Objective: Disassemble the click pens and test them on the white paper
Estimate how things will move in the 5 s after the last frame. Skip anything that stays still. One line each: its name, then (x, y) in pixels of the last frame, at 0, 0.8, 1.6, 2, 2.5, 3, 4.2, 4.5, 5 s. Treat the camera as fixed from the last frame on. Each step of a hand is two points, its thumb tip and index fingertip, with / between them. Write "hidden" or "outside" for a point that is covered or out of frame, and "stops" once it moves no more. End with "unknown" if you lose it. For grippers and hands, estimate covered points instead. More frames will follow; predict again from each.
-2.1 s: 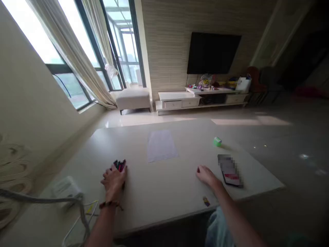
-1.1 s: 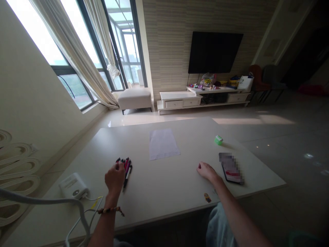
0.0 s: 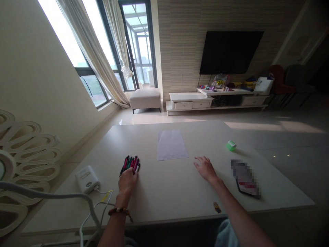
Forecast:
white click pen: hidden (168, 162) (170, 168) (169, 168) (169, 168) (168, 166) (175, 170) (172, 166) (174, 169)
black pen grip with silver tip: hidden (177, 163) (175, 168) (174, 167) (174, 168) (175, 164) (197, 149) (193, 161) (191, 164)
left hand: (138, 172)/(136, 173) (171, 162)/(171, 163) (168, 170)/(168, 174) (166, 169)/(167, 173) (167, 170)/(168, 174) (168, 169)/(172, 167) (178, 168)/(178, 174) stops
right hand: (196, 162)/(195, 158) (180, 160)/(178, 170) (176, 166)/(175, 173) (176, 166)/(176, 168) (175, 166)/(175, 167) (176, 165)/(176, 165) (196, 149)/(195, 147) (191, 165)/(191, 160) (175, 162)/(175, 162)

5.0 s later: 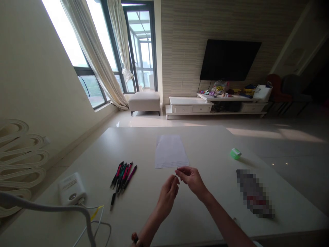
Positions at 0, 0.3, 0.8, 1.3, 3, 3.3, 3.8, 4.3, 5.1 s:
thin pen refill: (176, 174) (175, 173) (174, 173) (177, 175) (184, 181) (183, 179) (184, 167) (187, 162) (178, 179)
left hand: (179, 177)/(178, 185) (176, 178)/(176, 187) (176, 179)/(176, 187) (177, 181)/(179, 189) (177, 231)/(175, 234) (169, 180)/(166, 180) (171, 181)/(170, 183) (176, 183)/(175, 184) (177, 183)/(178, 186)
right hand: (176, 173)/(175, 172) (191, 166)/(191, 169) (189, 176)/(188, 178) (178, 173)/(177, 175) (185, 231)/(184, 233) (185, 186)/(187, 184) (184, 175)/(184, 178) (182, 168)/(182, 171) (178, 175)/(181, 180)

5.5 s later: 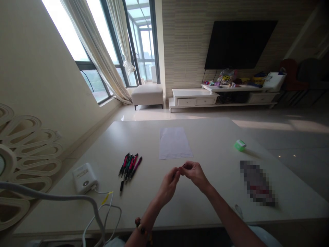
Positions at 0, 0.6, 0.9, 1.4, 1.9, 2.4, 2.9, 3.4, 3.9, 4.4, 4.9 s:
white click pen: (176, 174) (171, 169) (172, 170) (178, 172) (177, 172) (176, 170) (175, 173) (176, 171) (178, 173) (177, 174) (175, 174)
black pen grip with silver tip: (194, 166) (194, 166) (194, 166) (194, 166) (194, 167) (194, 167) (191, 154) (182, 166) (182, 171) (180, 172) (180, 173)
thin pen refill: (178, 166) (174, 160) (174, 163) (181, 165) (180, 167) (180, 165) (179, 167) hidden hidden hidden hidden
left hand: (181, 172)/(181, 178) (172, 166)/(176, 169) (174, 167)/(175, 175) (180, 170)/(181, 177) (179, 170)/(181, 177) (178, 169)/(180, 174) (179, 170)/(181, 177) (179, 172)/(180, 173) (178, 175)/(180, 174) (178, 177)/(180, 174) (176, 177)/(177, 175)
right hand: (178, 169)/(182, 173) (189, 167)/(190, 166) (187, 162)/(186, 164) (189, 158)/(188, 157) (182, 162)/(182, 163) (192, 159)/(196, 165) (192, 155)/(190, 155) (181, 169)/(182, 170) (182, 167)/(187, 173) (182, 169)/(184, 174) (184, 167)/(187, 176)

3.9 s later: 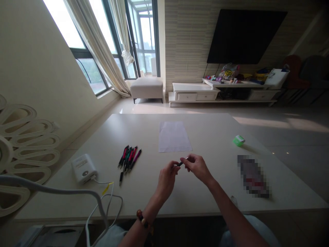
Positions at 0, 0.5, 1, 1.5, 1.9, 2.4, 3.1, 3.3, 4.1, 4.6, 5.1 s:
white click pen: (177, 165) (176, 166) (175, 166) (175, 168) (176, 167) (179, 166) (170, 162) (177, 161) (208, 156) (207, 156) (201, 145)
black pen grip with silver tip: (181, 163) (180, 164) (179, 165) (179, 167) (179, 167) (182, 165) (164, 150) (165, 154) (200, 163) (199, 164) (192, 147)
left hand: (177, 167)/(179, 166) (177, 169)/(179, 166) (175, 169)/(176, 167) (177, 171)/(177, 170) (179, 171)/(180, 171) (180, 170)/(181, 170) (169, 157)/(171, 157) (170, 155)/(173, 156) (204, 195)/(204, 195) (203, 195)/(203, 194) (190, 173)/(194, 171)
right hand: (182, 159)/(186, 165) (181, 162)/(183, 166) (184, 159)/(186, 168) (183, 163)/(185, 172) (184, 164)/(187, 175) (184, 163)/(190, 174) (181, 167)/(180, 161) (178, 168)/(178, 159) (216, 146)/(217, 152) (216, 147)/(216, 151) (202, 140)/(195, 145)

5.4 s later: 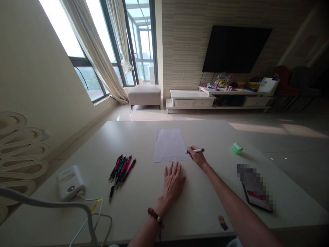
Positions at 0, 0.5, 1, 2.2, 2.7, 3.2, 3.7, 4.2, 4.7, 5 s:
white click pen: (196, 151) (194, 150) (193, 150) (203, 153) (205, 157) stops
black pen grip with silver tip: (189, 152) (187, 153) (187, 154) hidden hidden (208, 163) stops
purple click pen: (130, 169) (130, 169) (130, 169) (130, 169) (133, 167) (163, 169) (169, 180) (166, 179) stops
black pen grip with silver tip: hidden hidden hidden hidden hidden (171, 175) (172, 181) (170, 179) (171, 179) (172, 176)
right hand: (189, 148)/(188, 152) (187, 152)/(186, 155) (187, 152)/(186, 155) (205, 155)/(206, 151) (201, 153)/(201, 153) (173, 172)/(171, 183) (172, 185)/(170, 186) (171, 179)/(172, 182) (172, 176)/(173, 179) (172, 177)/(174, 177)

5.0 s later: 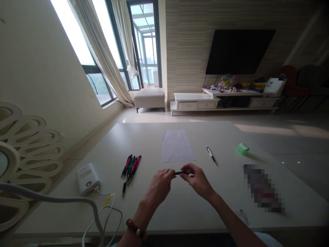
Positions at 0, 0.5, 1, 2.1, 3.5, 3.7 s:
purple click pen: (174, 174) (180, 174) (184, 178) (183, 180) (169, 175) (173, 177)
black pen grip with silver tip: (180, 172) (187, 165) (200, 154) (194, 172) stops
thin pen refill: hidden hidden (189, 169) (186, 169) (182, 176) (182, 175)
left hand: (175, 177)/(176, 180) (182, 175)/(186, 178) (188, 175)/(190, 182) (186, 176)/(188, 183) (173, 168)/(172, 170) (176, 171)/(174, 171)
right hand: (181, 173)/(182, 173) (189, 165)/(190, 161) (203, 155)/(202, 149) (193, 158)/(192, 162) (184, 168)/(184, 165) (193, 160)/(192, 161)

